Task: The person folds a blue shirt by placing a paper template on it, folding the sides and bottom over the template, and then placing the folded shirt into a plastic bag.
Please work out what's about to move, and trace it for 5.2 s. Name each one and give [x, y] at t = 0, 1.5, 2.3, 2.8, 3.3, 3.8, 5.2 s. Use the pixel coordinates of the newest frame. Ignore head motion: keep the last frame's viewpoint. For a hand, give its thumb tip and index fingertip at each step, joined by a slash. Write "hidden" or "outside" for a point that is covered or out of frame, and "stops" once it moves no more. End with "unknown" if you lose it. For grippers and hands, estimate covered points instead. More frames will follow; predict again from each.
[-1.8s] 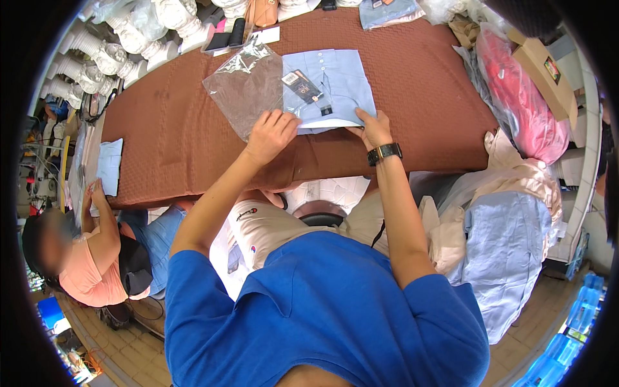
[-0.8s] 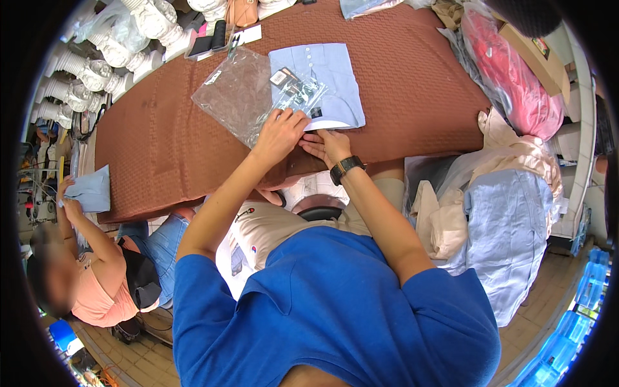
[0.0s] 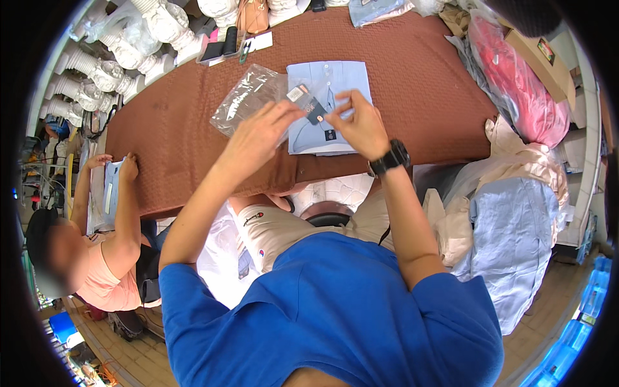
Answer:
folded light blue shirt with hang tags: [329, 106] [333, 107] [332, 108] [336, 109] [339, 111] [340, 111] [339, 106]
clear plastic bag: [253, 102] [324, 36] [328, 31] [326, 35] [322, 41] [329, 41] [339, 38]
left hand: [281, 130]/[303, 113] [300, 63]/[326, 46] [300, 39]/[314, 16] [301, 51]/[320, 33] [316, 82]/[334, 60] [327, 82]/[349, 60] [358, 75]/[383, 64]
right hand: [325, 118]/[338, 101] [322, 95]/[334, 88] [346, 75]/[352, 65] [357, 80]/[356, 72] [360, 82]/[361, 75] [360, 81]/[360, 72] [366, 71]/[369, 62]

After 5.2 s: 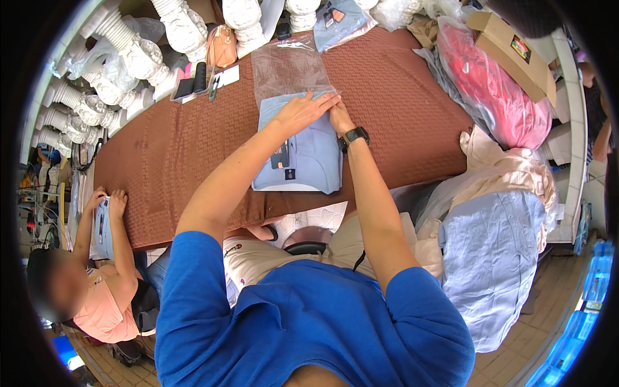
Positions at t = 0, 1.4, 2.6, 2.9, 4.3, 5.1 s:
clear plastic bag: [291, 74] [284, 86] [279, 88] stops
left hand: [313, 110]/[335, 95] [294, 132]/[324, 119] [303, 151]/[302, 138] [285, 136]/[278, 129] [265, 146]/[253, 140] [263, 161]/[271, 162]
right hand: [323, 103]/[326, 92] [322, 126]/[326, 120] [310, 112]/[307, 109] [303, 116]/[302, 110] [333, 146]/[350, 132] [318, 149]/[318, 151]

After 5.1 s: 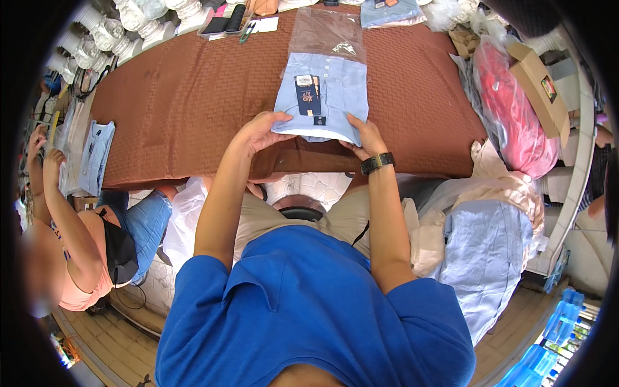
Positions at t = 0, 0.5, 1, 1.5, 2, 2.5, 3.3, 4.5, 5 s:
folded light blue shirt with hang tags: [324, 97] [318, 93] [320, 93] [319, 90] [326, 86] [327, 81] [329, 82] [326, 84] [321, 91]
left hand: [291, 109]/[296, 112] [302, 110]/[306, 103] [316, 120]/[310, 108] [319, 122]/[314, 105] [329, 116]/[323, 100] [327, 117]/[320, 95] [327, 114]/[320, 96] [327, 116]/[321, 101] [303, 124]/[296, 122]
right hand: [349, 113]/[346, 116] [342, 110]/[342, 110] [342, 115]/[354, 119] [361, 86]/[351, 74] [345, 86]/[337, 65] [303, 68]/[293, 60] [311, 61]/[302, 48] [317, 61]/[320, 60] [313, 68]/[314, 68]

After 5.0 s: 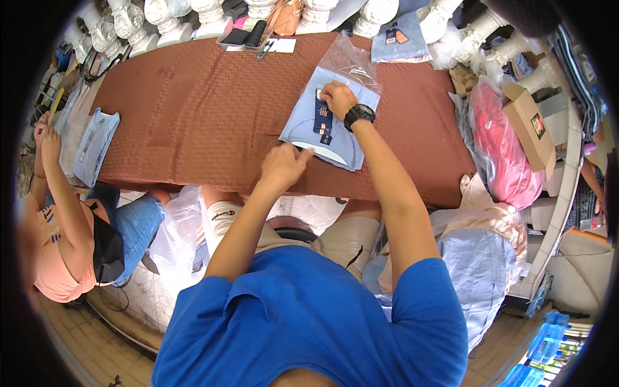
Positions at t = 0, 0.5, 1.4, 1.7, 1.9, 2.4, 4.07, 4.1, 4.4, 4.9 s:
left hand: [311, 147]/[303, 144] [327, 126]/[326, 110] [306, 129]/[303, 132] [310, 125]/[305, 121] [316, 130]/[310, 123] [331, 134]/[316, 121] [329, 138]/[311, 128] [330, 138]/[312, 128] [333, 144]/[315, 127] [336, 144]/[322, 121]
right hand: [324, 93]/[325, 94] [327, 88]/[328, 88] [337, 91]/[338, 91] [337, 90]/[335, 89] [335, 92]/[334, 90] [337, 93]/[334, 88] [333, 114]/[337, 96] [336, 114]/[339, 94] [342, 106]/[340, 94] [344, 104]/[332, 91]

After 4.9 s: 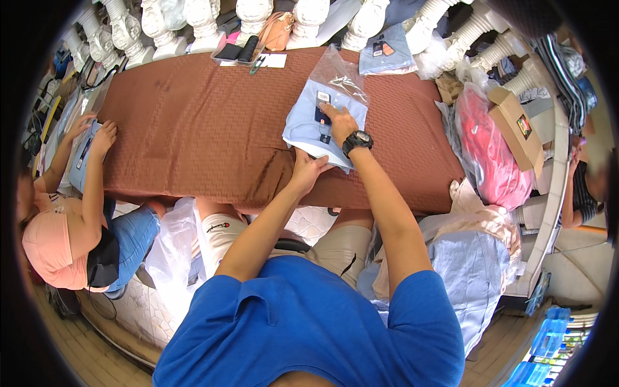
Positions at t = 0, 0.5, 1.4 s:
left hand: [327, 156]/[314, 134] [331, 145]/[312, 121] [334, 144]/[313, 123]
right hand: [335, 118]/[323, 105] [332, 130]/[315, 106] [351, 141]/[351, 123]

